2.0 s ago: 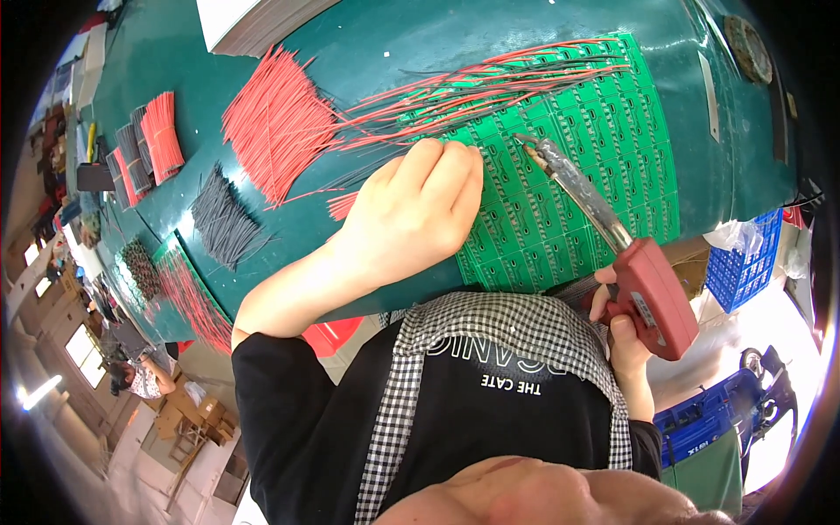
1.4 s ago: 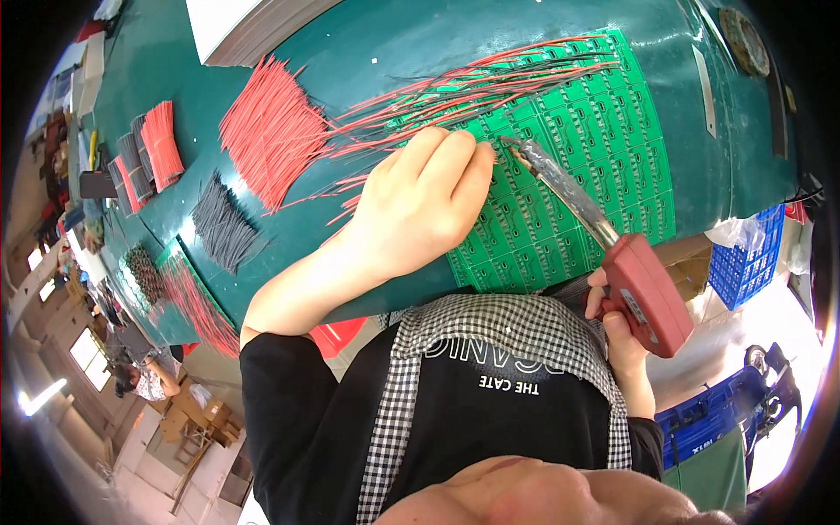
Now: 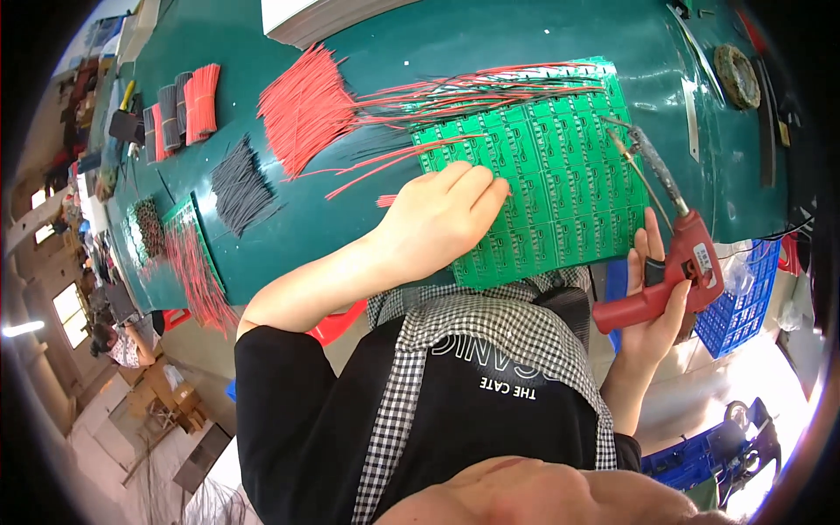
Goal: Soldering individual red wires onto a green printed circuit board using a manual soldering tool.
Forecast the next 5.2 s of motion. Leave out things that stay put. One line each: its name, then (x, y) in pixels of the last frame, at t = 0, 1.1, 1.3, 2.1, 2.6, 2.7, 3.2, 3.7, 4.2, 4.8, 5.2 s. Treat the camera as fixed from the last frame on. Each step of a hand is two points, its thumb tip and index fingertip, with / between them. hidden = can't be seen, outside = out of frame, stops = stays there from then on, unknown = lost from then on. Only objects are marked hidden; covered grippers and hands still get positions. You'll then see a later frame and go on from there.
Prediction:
red soldering gun: (689, 234) (628, 262) (624, 271) (617, 270) (641, 263) (643, 260) (630, 273) (647, 259) (648, 261) (636, 270) (665, 261)
small bunch of red wires: (391, 199) (395, 164) (389, 162) (391, 161) (397, 154) (405, 153) (405, 156) (404, 156) (412, 155) stops
left hand: (480, 210)/(499, 186) (481, 165)/(495, 148) (482, 157)/(497, 139) (479, 162)/(499, 139) (491, 156)/(504, 140) (497, 162)/(519, 138) (503, 157)/(524, 134) (505, 153)/(527, 133) (519, 153)/(543, 131) (530, 142)/(537, 132) (537, 142)/(542, 133)
right hand: (694, 277)/(683, 223) (593, 312)/(607, 257) (578, 314)/(596, 277) (580, 317)/(609, 262) (612, 312)/(621, 255) (614, 310)/(624, 252) (585, 319)/(619, 268) (620, 309)/(626, 253) (619, 309)/(637, 253) (594, 312)/(627, 264) (636, 308)/(645, 254)

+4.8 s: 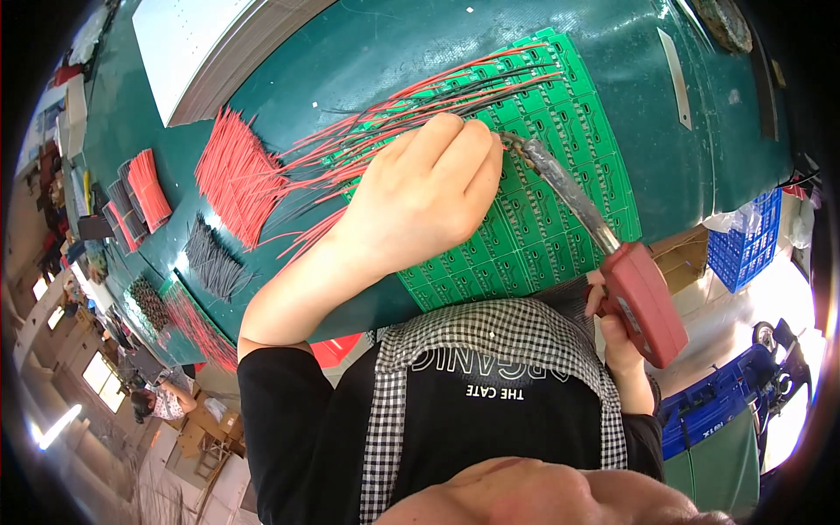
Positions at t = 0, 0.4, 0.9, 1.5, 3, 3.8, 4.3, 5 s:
red soldering gun: (626, 262) (657, 257) (645, 255) (636, 254) (645, 251) (667, 243) (653, 241) (747, 242)
left hand: (474, 158)/(480, 146) (482, 157)/(485, 147) (490, 159)/(513, 131) (499, 150)/(502, 136) (513, 144)/(532, 122) (536, 128)/(551, 113) stops
right hand: (583, 315)/(616, 256) (624, 321)/(634, 245) (600, 300)/(623, 250) (593, 301)/(626, 249) (608, 296)/(636, 242) (637, 305)/(652, 238) (614, 293)/(636, 242) (708, 266)/(735, 214)

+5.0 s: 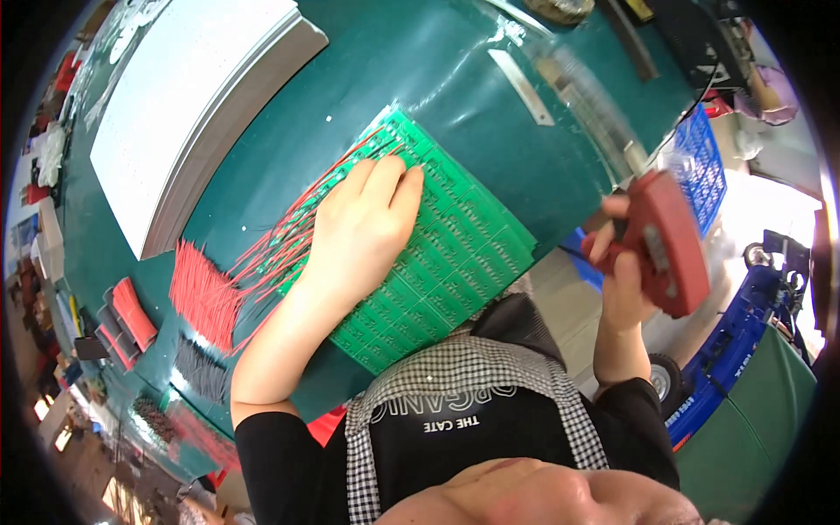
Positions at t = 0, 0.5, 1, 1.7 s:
red soldering gun: (648, 197) (730, 183) (686, 225) (681, 232)
small bunch of black wires: hidden hidden (192, 329) (167, 338)
left hand: (411, 194)/(416, 173) (205, 292)/(192, 281) (195, 334)/(186, 327) (167, 335)/(166, 330)
right hand: (611, 240)/(630, 178) (709, 224)/(719, 193) (659, 277)/(680, 233) (660, 277)/(671, 244)

